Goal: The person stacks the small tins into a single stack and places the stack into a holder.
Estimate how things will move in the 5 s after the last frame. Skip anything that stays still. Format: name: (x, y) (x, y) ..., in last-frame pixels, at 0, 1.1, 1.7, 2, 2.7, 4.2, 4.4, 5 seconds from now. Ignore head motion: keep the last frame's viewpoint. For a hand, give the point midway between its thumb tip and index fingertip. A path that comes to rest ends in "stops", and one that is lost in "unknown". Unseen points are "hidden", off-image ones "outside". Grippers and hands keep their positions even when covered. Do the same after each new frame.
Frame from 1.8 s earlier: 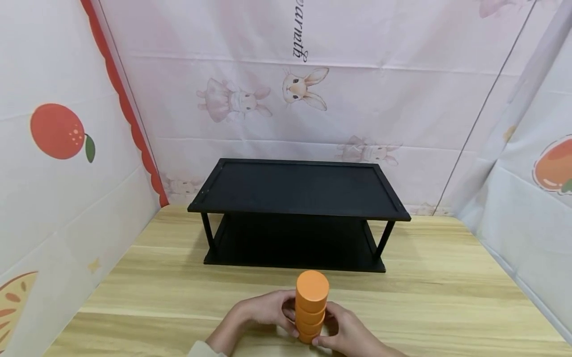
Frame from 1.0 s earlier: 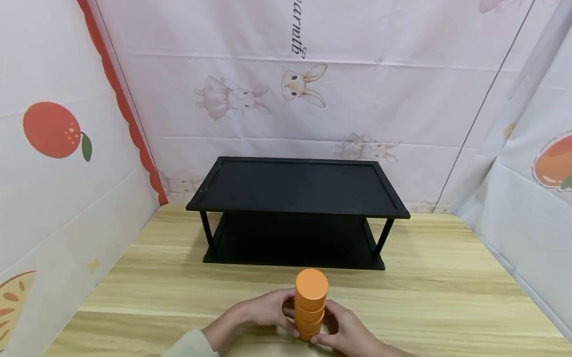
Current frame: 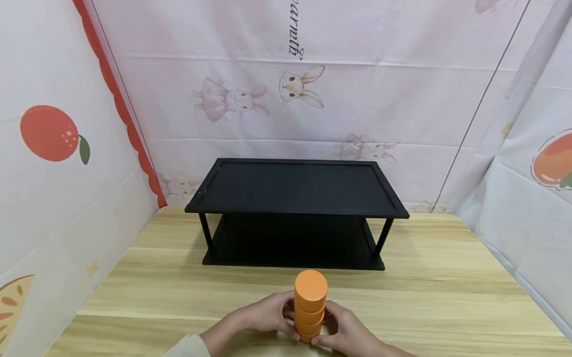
stack of orange round tins: (309, 306) (308, 294) (307, 287) (309, 283) (310, 278) (312, 271) (312, 269) (313, 263)
left hand: (302, 319) (300, 310) (298, 303) (299, 299) (301, 294) (302, 290) (302, 288) (303, 282)
right hand: (305, 321) (303, 313) (303, 304) (303, 302) (305, 298) (308, 292) (308, 290) (309, 284)

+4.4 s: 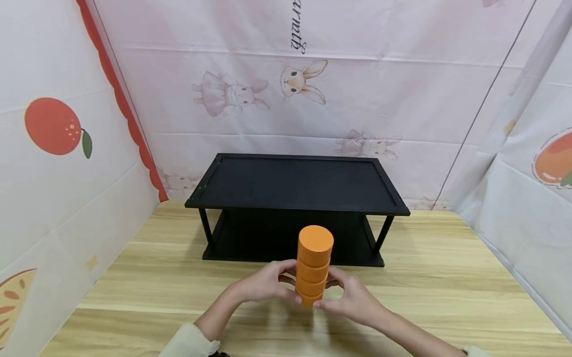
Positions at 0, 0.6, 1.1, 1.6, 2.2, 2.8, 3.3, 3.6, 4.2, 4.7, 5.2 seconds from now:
stack of orange round tins: (313, 266) (313, 259) (314, 255) (312, 252) (311, 247) (310, 244) (310, 242) (309, 241) (307, 236) (308, 231) (308, 228)
left hand: (302, 284) (303, 279) (305, 277) (303, 272) (302, 269) (301, 267) (301, 265) (300, 264) (298, 260) (298, 255) (299, 253)
right hand: (308, 286) (310, 281) (312, 278) (310, 275) (310, 271) (308, 269) (308, 268) (308, 265) (306, 261) (306, 257) (306, 254)

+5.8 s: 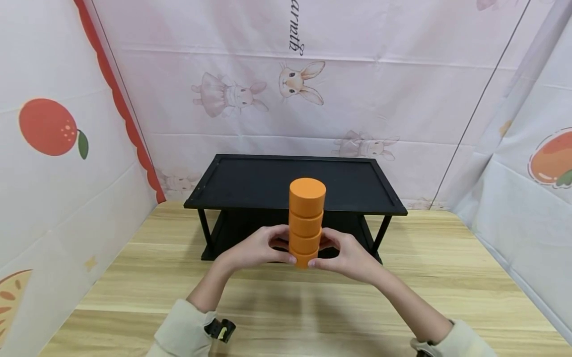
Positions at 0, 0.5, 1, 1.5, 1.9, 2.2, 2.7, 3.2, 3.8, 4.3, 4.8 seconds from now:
stack of orange round tins: (306, 223) (306, 217) (307, 214) (308, 211) (308, 209) (309, 207) (310, 204) (309, 202) (309, 199) (310, 195) (309, 192)
left hand: (296, 248) (296, 242) (297, 238) (296, 235) (297, 233) (298, 231) (298, 229) (298, 226) (297, 223) (298, 220) (297, 217)
right hand: (304, 250) (304, 246) (305, 241) (305, 238) (305, 237) (306, 235) (306, 233) (305, 229) (306, 227) (306, 224) (306, 221)

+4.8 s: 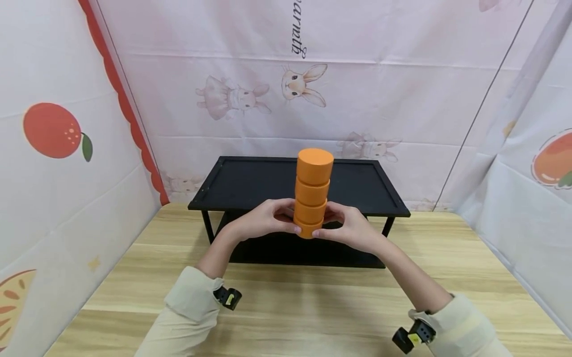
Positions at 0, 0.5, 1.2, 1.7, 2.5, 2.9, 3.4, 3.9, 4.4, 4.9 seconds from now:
stack of orange round tins: (312, 193) (313, 191) (310, 186) (312, 184) (314, 179) (312, 175) (310, 172) (309, 170) (307, 169) (306, 166)
left hand: (300, 218) (302, 216) (300, 211) (301, 208) (303, 203) (301, 200) (300, 196) (299, 193) (298, 192) (296, 189)

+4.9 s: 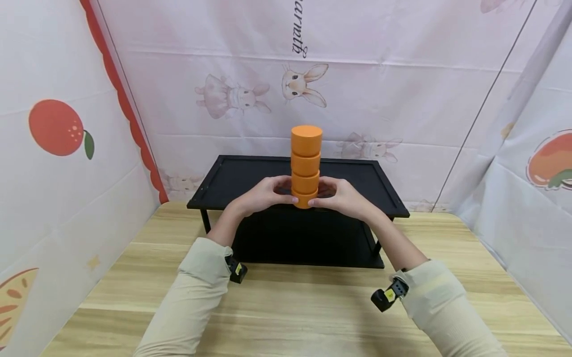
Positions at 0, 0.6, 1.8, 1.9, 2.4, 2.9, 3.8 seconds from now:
stack of orange round tins: (306, 167) (303, 164) (302, 161) (302, 161) (302, 160) (301, 158) (301, 154)
right hand: (304, 193) (303, 190) (300, 186) (300, 186) (300, 184) (299, 182) (298, 177)

